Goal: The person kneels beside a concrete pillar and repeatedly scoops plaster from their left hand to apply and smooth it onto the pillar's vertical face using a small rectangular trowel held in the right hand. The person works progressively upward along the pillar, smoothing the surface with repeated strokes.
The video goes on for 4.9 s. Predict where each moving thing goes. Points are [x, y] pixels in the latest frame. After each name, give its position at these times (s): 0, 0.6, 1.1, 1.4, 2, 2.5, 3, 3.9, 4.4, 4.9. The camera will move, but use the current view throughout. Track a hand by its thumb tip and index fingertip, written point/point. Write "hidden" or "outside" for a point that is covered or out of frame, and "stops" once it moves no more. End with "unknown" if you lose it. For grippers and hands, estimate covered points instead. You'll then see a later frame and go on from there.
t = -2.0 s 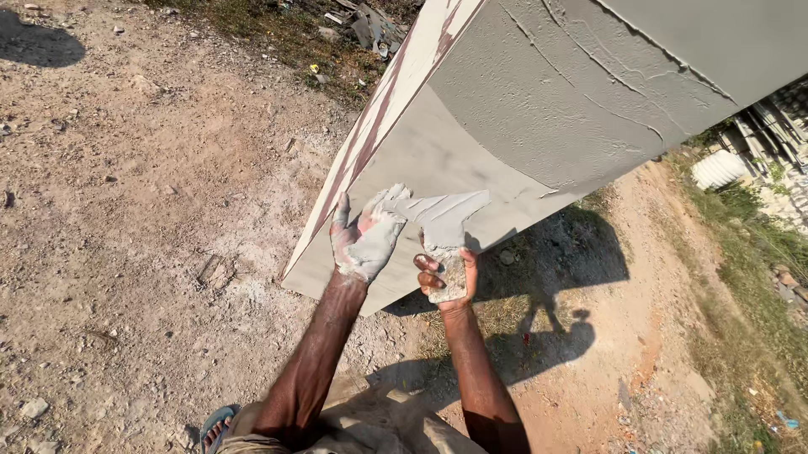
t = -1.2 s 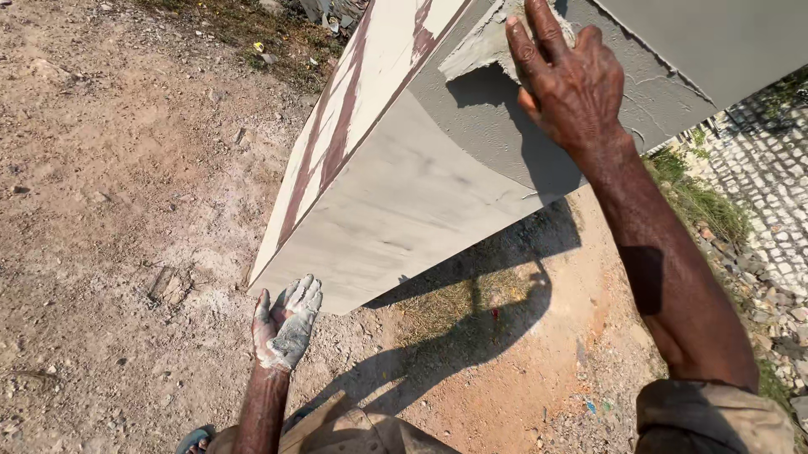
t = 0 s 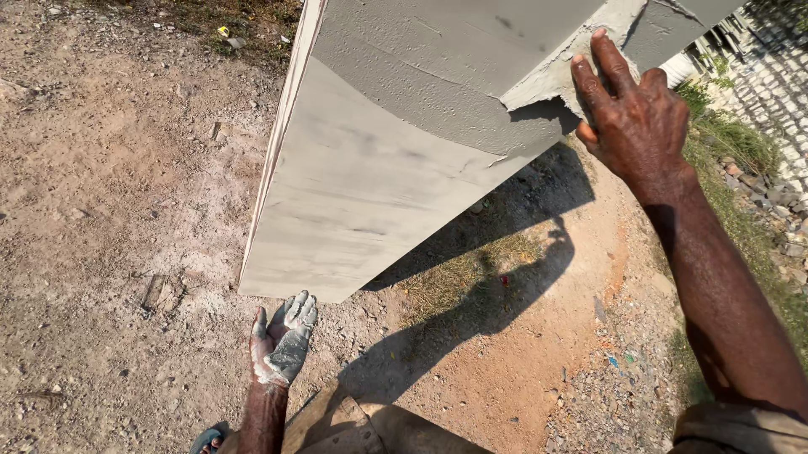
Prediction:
plaster-covered T-shaped trowel: [583, 66] [526, 205] [406, 292] [474, 72] outside [506, 21] [652, 100] [370, 307] [352, 331] [388, 138]
left hand: [258, 304]/[295, 290] [433, 182]/[485, 195] [278, 240]/[335, 214] [244, 260]/[297, 239] [174, 333]/[234, 304] [207, 312]/[258, 290] [268, 295]/[315, 281] [254, 263]/[302, 236] [323, 239]/[356, 243] [230, 335]/[256, 323]
right hand: [582, 130]/[579, 65] [534, 249]/[529, 201] [417, 324]/[405, 281] [482, 141]/[482, 66] [480, 31]/outside [528, 91]/[513, 5] [646, 160]/[650, 101] [369, 334]/[363, 293] [376, 312]/[349, 323] [399, 187]/[403, 140]

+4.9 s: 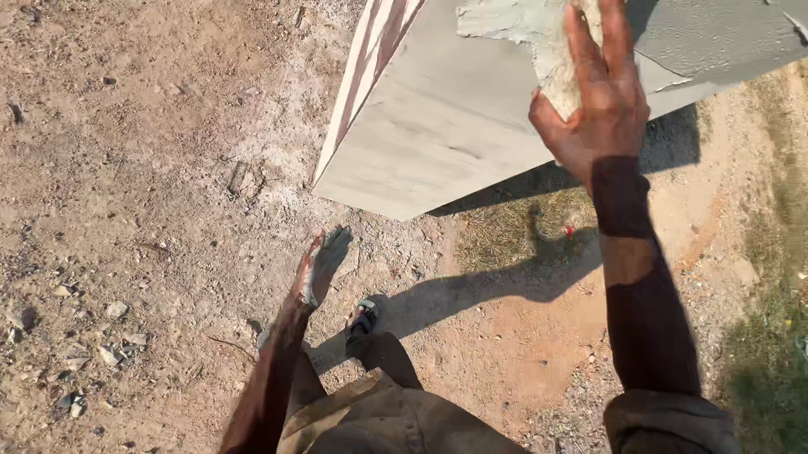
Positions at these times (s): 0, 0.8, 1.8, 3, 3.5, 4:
plaster-covered T-shaped trowel: [552, 35] [573, 22] [576, 181] [480, 183] [515, 31] [519, 50]
left hand: [327, 232]/[346, 226] [311, 314]/[338, 301] [481, 195]/[503, 205] [380, 235]/[398, 233] [316, 319]/[339, 305] [331, 307]/[348, 299]
right hand: [542, 103]/[577, 38] [608, 58]/[597, 8] [563, 215]/[592, 177] [488, 214]/[484, 181] [560, 73]/[530, 22] [567, 99]/[536, 58]

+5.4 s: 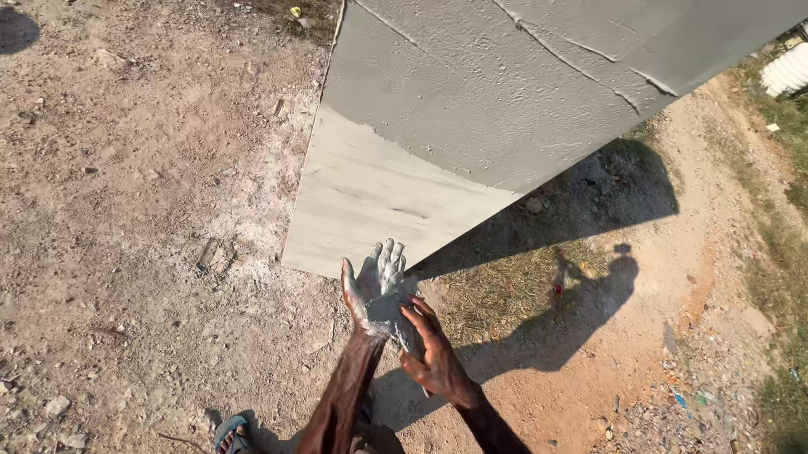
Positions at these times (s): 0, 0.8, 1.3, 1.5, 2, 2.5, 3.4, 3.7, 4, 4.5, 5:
plaster-covered T-shaped trowel: [394, 313] [448, 203] [363, 143] [404, 65] [439, 134] [553, 169] outside outside [562, 24] [688, 113] [472, 296]
left hand: [346, 257]/[385, 241] [243, 267]/[299, 242] [208, 349]/[258, 318] [210, 342]/[257, 310] [276, 234]/[321, 207] [268, 248]/[317, 229] [235, 341]/[276, 325] [249, 337]/[289, 322] [269, 320]/[307, 306] [411, 255]/[445, 261] [423, 248]/[470, 247]
right hand: [404, 350]/[410, 305] [450, 247]/[454, 205] [409, 159]/[366, 147] [468, 104]/[414, 70] [475, 177]/[436, 138] [544, 199]/[562, 150] [507, 19]/outside [507, 37]/outside [580, 95]/[574, 26] [695, 182]/[695, 109] [485, 343]/[485, 294]

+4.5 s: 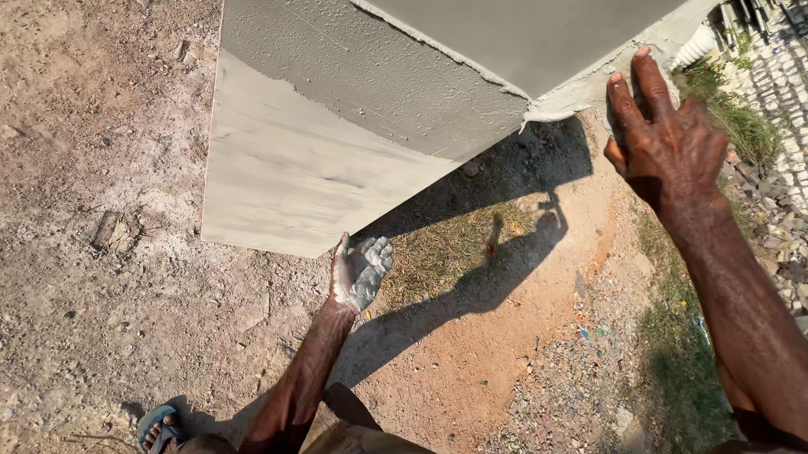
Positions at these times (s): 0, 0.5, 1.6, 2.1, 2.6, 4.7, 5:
plaster-covered T-shaped trowel: [612, 83] [408, 266] outside outside [665, 93] hidden hidden
left hand: [344, 225]/[381, 230] [357, 218]/[406, 215] [122, 369]/[185, 345] [133, 347]/[193, 330] [254, 283]/[294, 277] [184, 410]/[208, 389] [184, 410]/[209, 391]
right hand: [612, 152]/[618, 80] [421, 311]/[421, 263] outside [479, 2]/outside [649, 172]/[661, 101] unknown

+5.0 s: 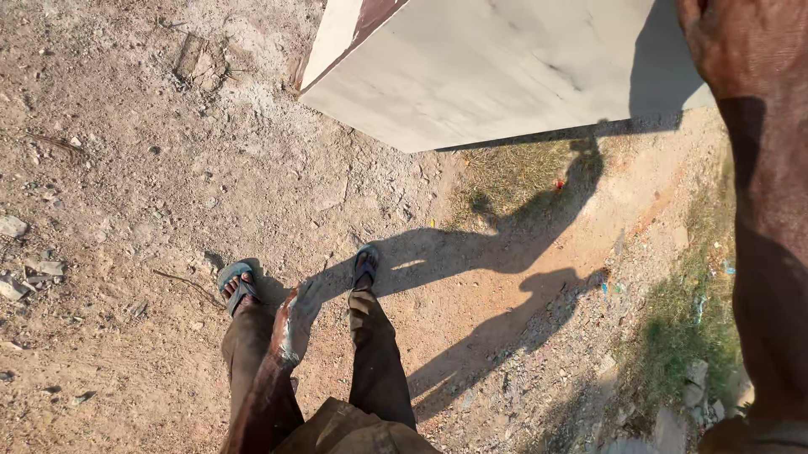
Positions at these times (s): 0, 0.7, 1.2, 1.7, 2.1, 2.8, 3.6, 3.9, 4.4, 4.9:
plaster-covered T-shaped trowel: hidden [666, 66] [625, 122] [488, 211] [519, 203] outside outside outside outside [641, 193]
left hand: [295, 283]/[311, 267] [343, 266]/[351, 252] [437, 210]/[436, 201] [462, 138]/[499, 146] [423, 121]/[452, 114] [332, 170]/[383, 169] [245, 244]/[291, 237] [274, 229]/[317, 223] [351, 198]/[385, 198] [551, 126]/[602, 156]
right hand: [694, 5]/[704, 15] [687, 113]/[689, 80] [583, 148]/[632, 126] [475, 250]/[503, 207] [517, 227]/[511, 197] [721, 105]/outside outside outside outside [629, 233]/[660, 184]

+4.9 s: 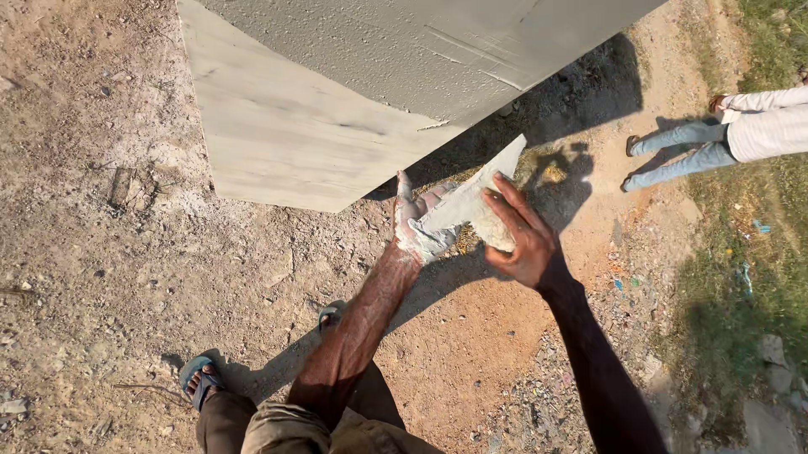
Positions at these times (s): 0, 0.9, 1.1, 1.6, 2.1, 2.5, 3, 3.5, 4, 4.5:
plaster-covered T-shaped trowel: [482, 202] [337, 296] [306, 303] [337, 55] [330, 44] [404, 77] [502, 129] [419, 218] [328, 251] [385, 239]
left hand: [396, 163]/[450, 176] [299, 214]/[338, 205] [286, 269]/[308, 251] [220, 335]/[254, 315] [222, 353]/[254, 327] [236, 337]/[273, 313] [300, 305]/[319, 292] [383, 201]/[406, 190] [206, 227]/[257, 190] [202, 219]/[266, 189]
right hand: [492, 240]/[487, 191] [353, 288]/[331, 296] [337, 314]/[300, 312] [383, 87]/[330, 37] [385, 81]/[326, 33] [446, 117]/[400, 90] [501, 163]/[485, 140] [421, 251]/[426, 208] [339, 285]/[330, 238] [399, 254]/[376, 240]

